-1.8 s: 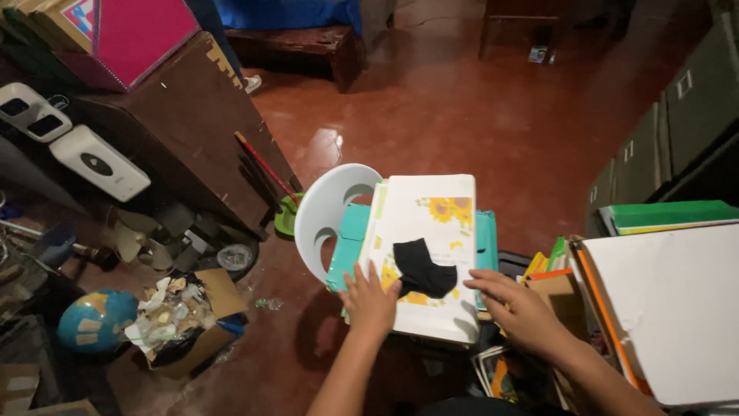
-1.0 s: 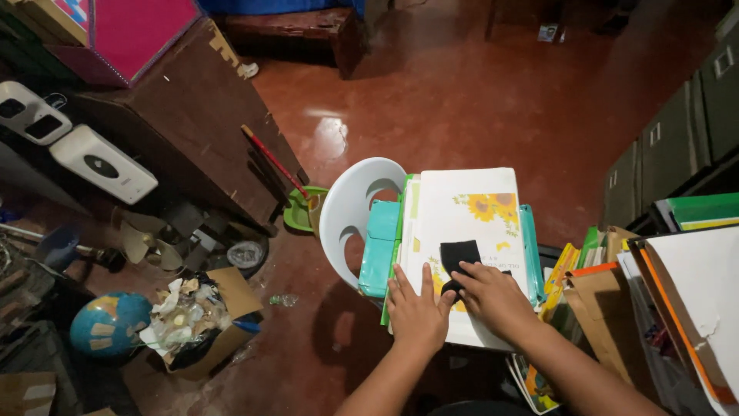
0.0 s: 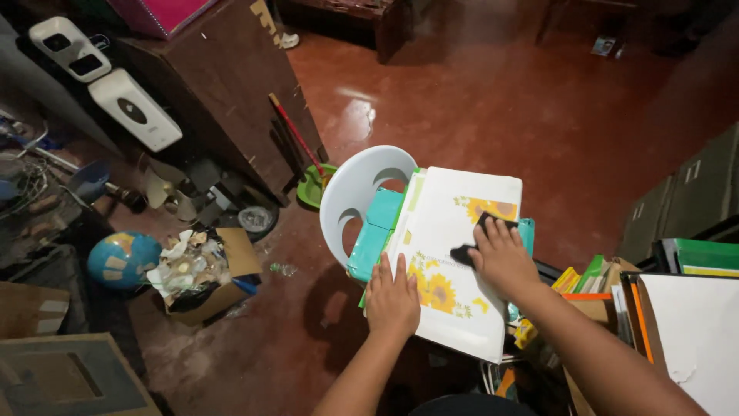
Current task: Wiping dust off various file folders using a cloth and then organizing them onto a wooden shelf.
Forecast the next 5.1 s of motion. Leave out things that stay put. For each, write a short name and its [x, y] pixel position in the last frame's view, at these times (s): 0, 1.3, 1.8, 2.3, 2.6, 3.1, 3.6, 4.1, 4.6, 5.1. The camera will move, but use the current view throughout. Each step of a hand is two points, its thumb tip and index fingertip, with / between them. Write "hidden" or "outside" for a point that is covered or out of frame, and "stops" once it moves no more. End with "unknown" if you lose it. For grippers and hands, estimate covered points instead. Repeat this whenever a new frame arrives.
black cloth: [480, 237] [432, 282] [489, 232] [476, 274] [471, 279] [466, 277] [480, 226] [429, 193] [430, 206] [414, 234]
left hand: [414, 277]/[400, 257] [402, 270]/[387, 255] [416, 281]/[394, 258] [423, 277]/[400, 256] [422, 273]/[402, 250] [414, 262]/[392, 241] [411, 271]/[390, 249] [409, 273]/[391, 252] [404, 266]/[382, 244] [408, 266]/[383, 243]
right hand: [470, 252]/[476, 227] [416, 321]/[417, 284] [478, 241]/[489, 217] [455, 287]/[470, 260] [448, 287]/[465, 269] [448, 285]/[469, 259] [474, 222]/[502, 206] [418, 193]/[432, 174] [427, 205]/[435, 179] [412, 232]/[406, 205]

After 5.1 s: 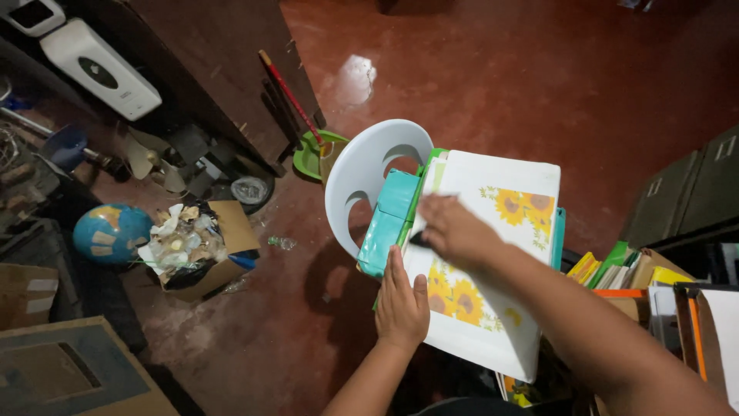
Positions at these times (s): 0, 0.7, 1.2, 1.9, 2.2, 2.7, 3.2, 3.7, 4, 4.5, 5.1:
black cloth: [426, 236] [441, 310] [443, 242] [495, 262] [472, 196] [442, 264] [442, 273] [494, 272] [493, 280] [435, 270] [492, 226]
left hand: [421, 277]/[392, 250] [393, 270]/[379, 244] [422, 275]/[402, 251] [418, 273]/[394, 252] [418, 274]/[386, 248] [411, 272]/[391, 244] [411, 273]/[399, 250] [416, 271]/[404, 248] [416, 276]/[401, 251] [412, 271]/[398, 248] [425, 274]/[413, 249]
right hand: [426, 236]/[418, 203] [446, 355]/[425, 323] [443, 237]/[443, 205] [494, 261]/[517, 232] [469, 193]/[488, 170] [429, 308]/[419, 266] [441, 274]/[438, 242] [489, 271]/[505, 239] [494, 277]/[512, 245] [435, 278]/[443, 269] [490, 225]/[509, 196]

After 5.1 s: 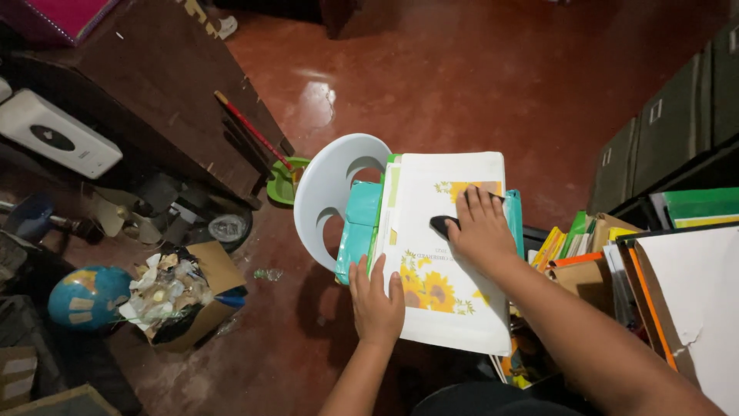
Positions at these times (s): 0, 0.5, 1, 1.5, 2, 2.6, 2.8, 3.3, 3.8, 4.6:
black cloth: [453, 223] [464, 239] [464, 238] [429, 279] [455, 200] [480, 228] [485, 253] [439, 283] [453, 180] [381, 254]
white folder with sunflower cover: [446, 247] [446, 247] [452, 243] [450, 243] [447, 250] [468, 242] [468, 242] [437, 253] stops
left hand: [395, 278]/[382, 257] [415, 276]/[390, 257] [409, 279]/[396, 257] [402, 297]/[388, 266] [403, 297]/[387, 271] [455, 312]/[439, 266] [453, 310]/[447, 272] [407, 302]/[373, 281] stops
right hand: [450, 223]/[463, 193] [459, 241]/[474, 212] [461, 240]/[475, 212] [418, 297]/[420, 260] [457, 202]/[469, 179] [492, 233]/[481, 217] [497, 265]/[484, 240] [442, 287]/[433, 258] [456, 180]/[479, 158] [382, 268]/[370, 240]

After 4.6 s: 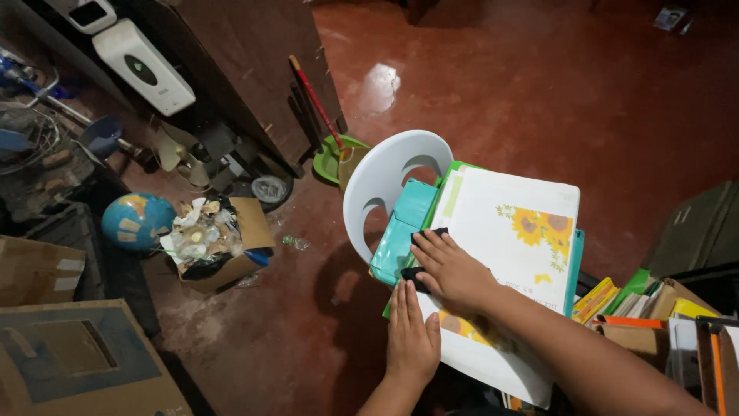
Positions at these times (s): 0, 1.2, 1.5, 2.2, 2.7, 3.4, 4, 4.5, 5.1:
black cloth: [423, 262] [450, 332] [442, 333] [499, 221] [418, 305] [515, 281] [549, 345] [559, 360] [522, 342]
white folder with sunflower cover: [497, 275] [497, 275] [497, 275] [497, 275] [497, 275] [497, 275] [497, 275] [497, 275] [486, 241]
left hand: [436, 315]/[410, 286] [402, 292]/[397, 275] [412, 297]/[399, 277] [406, 308]/[389, 284] [403, 310]/[389, 284] [406, 308]/[392, 284] [496, 387]/[508, 334] [489, 382]/[508, 325] [476, 299]/[468, 285]
right hand: [420, 277]/[414, 245] [447, 374]/[435, 332] [428, 375]/[418, 334] [497, 226]/[508, 200] [423, 314]/[409, 280] [521, 286]/[534, 259] [561, 347]/[555, 329] [570, 342]/[547, 331] [529, 327]/[507, 321]

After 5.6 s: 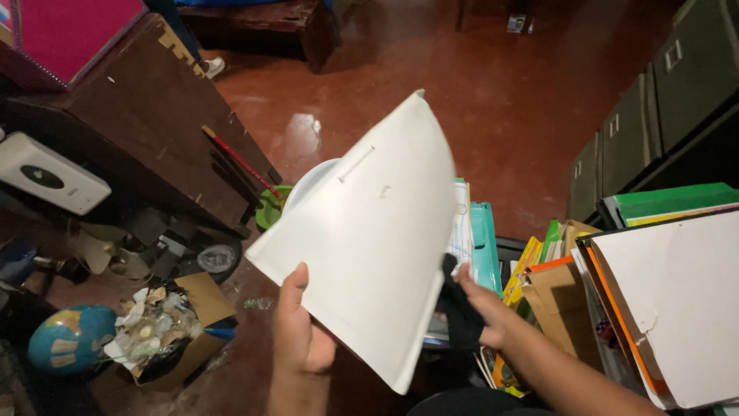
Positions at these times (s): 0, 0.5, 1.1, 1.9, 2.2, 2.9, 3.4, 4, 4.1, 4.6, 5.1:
black cloth: [458, 307] [494, 298] [473, 260] [418, 234] [351, 302] [416, 288] [413, 221] [418, 204] [428, 205] [439, 253] [428, 300]
white folder with sunflower cover: [369, 243] [420, 266] [417, 268] [418, 268] [415, 266] [419, 281] stops
left hand: [302, 275]/[308, 263] [357, 305]/[370, 297] [363, 310]/[338, 308] [359, 313]/[338, 315] [342, 318]/[337, 313] [385, 295]/[358, 280] [396, 299]/[367, 278] [395, 294]/[361, 275] [395, 294]/[362, 274] [398, 294]/[363, 274] [396, 298]/[372, 278]
right hand: [465, 262]/[445, 287] [483, 280]/[479, 275] [458, 266]/[463, 239] [407, 228]/[420, 204] [342, 307]/[327, 274] [411, 281]/[410, 252] [404, 217]/[417, 192] [414, 195]/[430, 176] [426, 196]/[445, 179] [432, 248]/[448, 220] [413, 301]/[425, 265]

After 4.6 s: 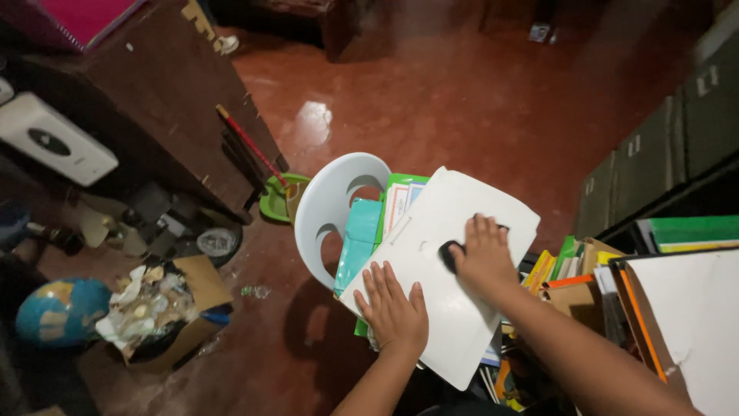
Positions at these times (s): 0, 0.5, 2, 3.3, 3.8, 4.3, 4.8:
black cloth: [460, 251] [446, 296] [443, 287] [399, 310] [407, 308] [421, 316] [474, 228]
left hand: [416, 287]/[383, 264] [414, 291]/[390, 269] [433, 315]/[416, 285] [367, 298]/[367, 276] [386, 286]/[384, 254] [406, 285]/[403, 254] [413, 282]/[405, 253]
right hand: [454, 245]/[471, 218] [431, 296]/[445, 261] [427, 287]/[434, 252] [393, 304]/[410, 282] [388, 305]/[426, 280] [394, 319]/[420, 288] [454, 228]/[479, 210]

